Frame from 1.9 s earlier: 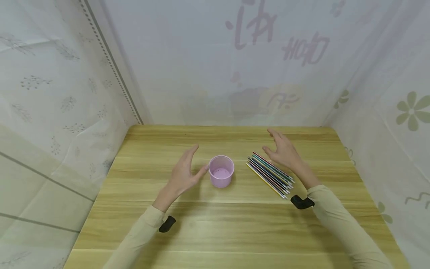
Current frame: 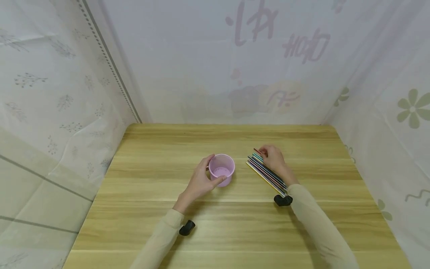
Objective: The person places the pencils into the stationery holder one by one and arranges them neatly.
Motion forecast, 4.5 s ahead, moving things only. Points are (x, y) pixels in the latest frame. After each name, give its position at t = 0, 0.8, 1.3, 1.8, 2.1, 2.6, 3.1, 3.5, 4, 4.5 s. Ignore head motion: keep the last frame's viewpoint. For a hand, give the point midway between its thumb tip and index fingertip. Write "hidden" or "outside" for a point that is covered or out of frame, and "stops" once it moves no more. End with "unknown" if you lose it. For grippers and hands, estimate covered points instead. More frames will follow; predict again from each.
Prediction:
red pencil: (272, 164) (267, 152) (260, 142) (250, 135) (242, 129) (229, 139) (223, 152) (223, 157) (219, 158) (219, 158)
right hand: (257, 154) (253, 142) (250, 131) (245, 121) (240, 116) (227, 128) (220, 140) (218, 146) (223, 145) (242, 136)

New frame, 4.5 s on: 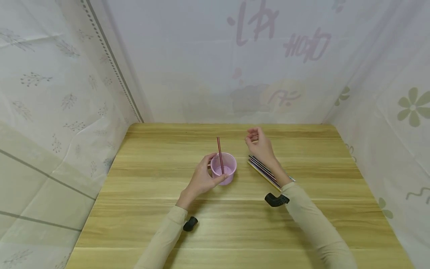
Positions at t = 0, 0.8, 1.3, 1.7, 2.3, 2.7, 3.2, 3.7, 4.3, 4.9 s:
teal pencil: (274, 166) (274, 166) (274, 166) (275, 165) (275, 164) (274, 162) (265, 154) (253, 146) (239, 134) (228, 145)
right hand: (243, 135) (256, 143) (258, 152) (258, 154) (258, 154) (256, 150) (247, 142) (240, 132) (235, 117) (225, 128)

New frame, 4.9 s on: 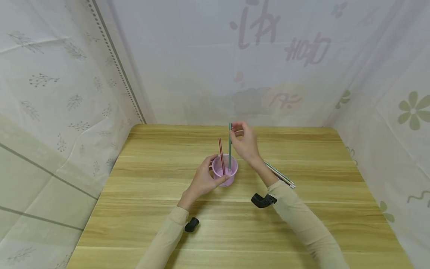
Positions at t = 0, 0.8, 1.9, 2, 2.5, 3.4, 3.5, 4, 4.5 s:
teal pencil: (230, 146) (225, 157) stops
teal green pencil: hidden (274, 170) (274, 170) (274, 170) (274, 170) (274, 169) (274, 168) (275, 166) (267, 158)
right hand: (227, 130) (222, 144) (245, 140) (247, 141) (257, 149) (259, 157) (259, 157) (258, 157) (252, 146)

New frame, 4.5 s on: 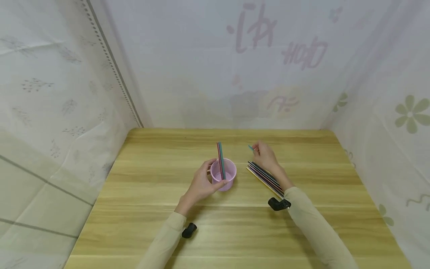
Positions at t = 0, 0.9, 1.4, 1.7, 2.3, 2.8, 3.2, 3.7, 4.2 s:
teal green pencil: (265, 161) (249, 149) (238, 143) (233, 146) (229, 156) (225, 161) stops
right hand: (250, 150) (237, 133) (233, 125) (229, 129) (225, 140) (223, 147) (228, 147) (243, 147) (250, 152)

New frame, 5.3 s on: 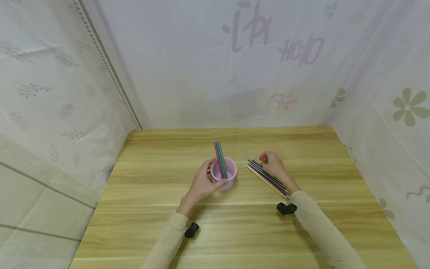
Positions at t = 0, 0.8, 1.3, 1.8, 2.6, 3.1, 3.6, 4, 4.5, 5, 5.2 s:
yellow pencil: (271, 173) (270, 166) (258, 160) (247, 151) (223, 145) (218, 157) stops
right hand: (258, 162) (252, 155) (243, 145) (233, 136) (215, 128) (211, 143) (213, 149) (221, 147) (236, 144) (247, 149) (251, 153)

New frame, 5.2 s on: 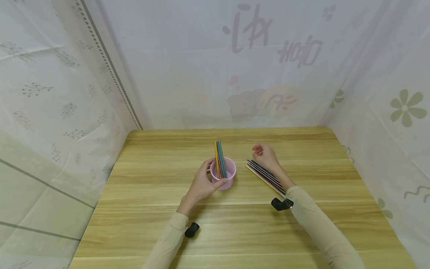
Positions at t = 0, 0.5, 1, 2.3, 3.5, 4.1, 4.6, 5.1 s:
black pencil: (270, 174) (270, 173) (272, 172) (253, 151) (229, 144) (226, 157) stops
right hand: (250, 153) (255, 160) (258, 163) (243, 137) (224, 130) (221, 144) (227, 148) (242, 149)

